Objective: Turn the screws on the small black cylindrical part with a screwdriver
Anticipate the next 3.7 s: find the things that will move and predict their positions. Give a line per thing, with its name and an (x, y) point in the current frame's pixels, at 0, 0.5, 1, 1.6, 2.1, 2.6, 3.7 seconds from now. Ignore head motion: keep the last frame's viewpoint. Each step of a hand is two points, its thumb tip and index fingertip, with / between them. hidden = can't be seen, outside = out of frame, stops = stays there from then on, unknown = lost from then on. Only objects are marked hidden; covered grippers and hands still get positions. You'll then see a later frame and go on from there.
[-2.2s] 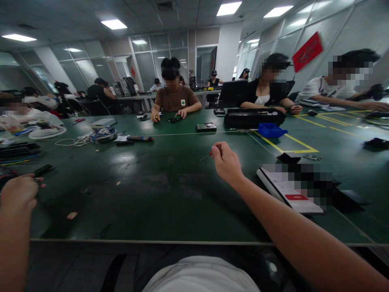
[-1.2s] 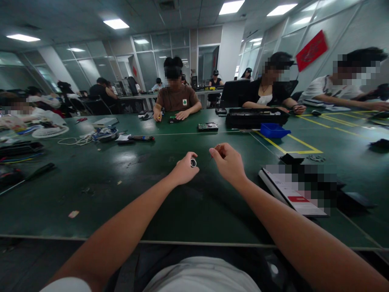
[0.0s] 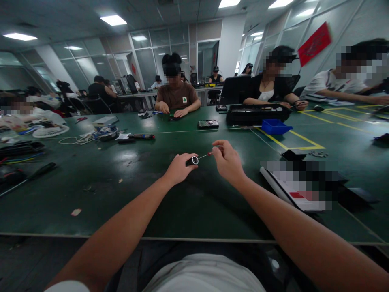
black cylindrical part with silver rim: (193, 161) (192, 159) (194, 162) (194, 163) (194, 164) (193, 163) (198, 171)
left hand: (196, 166)/(198, 156) (196, 165)/(198, 155) (197, 167)/(200, 156) (197, 168)/(200, 157) (197, 168)/(200, 158) (197, 168)/(200, 158) (204, 175)/(202, 173)
right hand: (214, 147)/(211, 147) (221, 142)/(217, 146) (214, 146)/(212, 149) (215, 145)/(213, 149) (214, 146)/(212, 150) (215, 146)/(213, 148) (217, 144)/(215, 147)

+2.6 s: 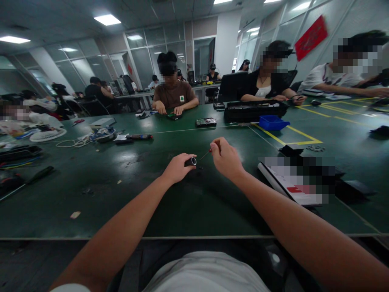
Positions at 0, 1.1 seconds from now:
black cylindrical part with silver rim: (191, 161) (197, 169)
left hand: (195, 167)/(197, 157) (202, 173)/(201, 171)

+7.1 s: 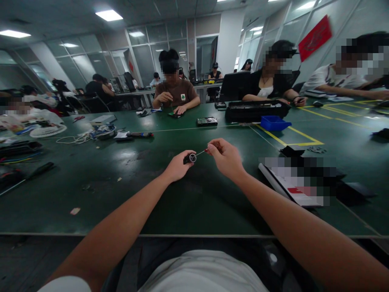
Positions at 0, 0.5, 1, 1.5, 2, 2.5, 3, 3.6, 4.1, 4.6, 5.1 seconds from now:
right hand: (209, 145)/(208, 146) (206, 145)/(212, 152) (212, 143)/(210, 145) (219, 137)/(216, 144) (210, 141)/(213, 149) (212, 143)/(209, 143) (212, 143)/(210, 145) (215, 141)/(213, 145) (215, 141)/(212, 145) (212, 144)/(209, 148) (213, 143)/(208, 148)

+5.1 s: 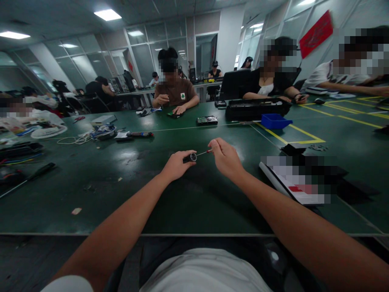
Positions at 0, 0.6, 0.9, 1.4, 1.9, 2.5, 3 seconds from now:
right hand: (213, 142)/(208, 147) (220, 136)/(217, 142) (216, 138)/(213, 143) (211, 142)/(210, 145) stops

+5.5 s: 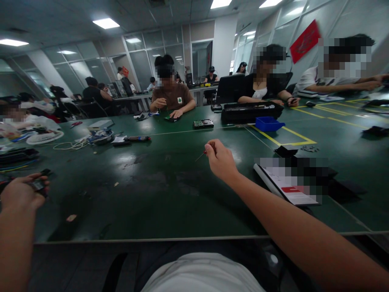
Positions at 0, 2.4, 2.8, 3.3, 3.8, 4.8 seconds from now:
black cylindrical part with silver rim: hidden (53, 176) (139, 162) (190, 162) stops
left hand: (37, 178)/(37, 177) (70, 175)/(63, 173) (148, 167)/(146, 162) (194, 167)/(197, 159) (194, 167)/(194, 157) (192, 167)/(193, 157)
right hand: (207, 145)/(205, 148) (204, 146)/(204, 149) (199, 148)/(204, 153) (213, 140)/(211, 148) (208, 142)/(207, 147) (204, 151)/(203, 152)

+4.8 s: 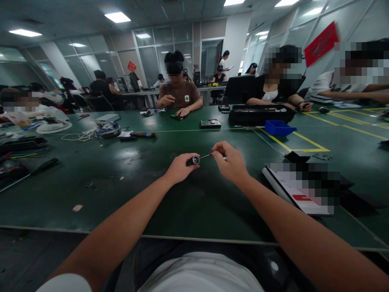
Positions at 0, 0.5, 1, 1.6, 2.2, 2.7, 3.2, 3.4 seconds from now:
black cylindrical part with silver rim: (194, 161) (195, 162) (194, 160) (195, 161) (192, 157) (197, 169) stops
left hand: (199, 166)/(200, 156) (199, 167)/(201, 158) (199, 164)/(201, 155) (199, 166)/(201, 157) (197, 162)/(196, 153) (201, 173)/(202, 168) (202, 176)/(201, 173) (200, 176)/(200, 172)
right hand: (213, 150)/(212, 152) (215, 148)/(211, 149) (223, 140)/(220, 147) (219, 143)/(216, 147) stops

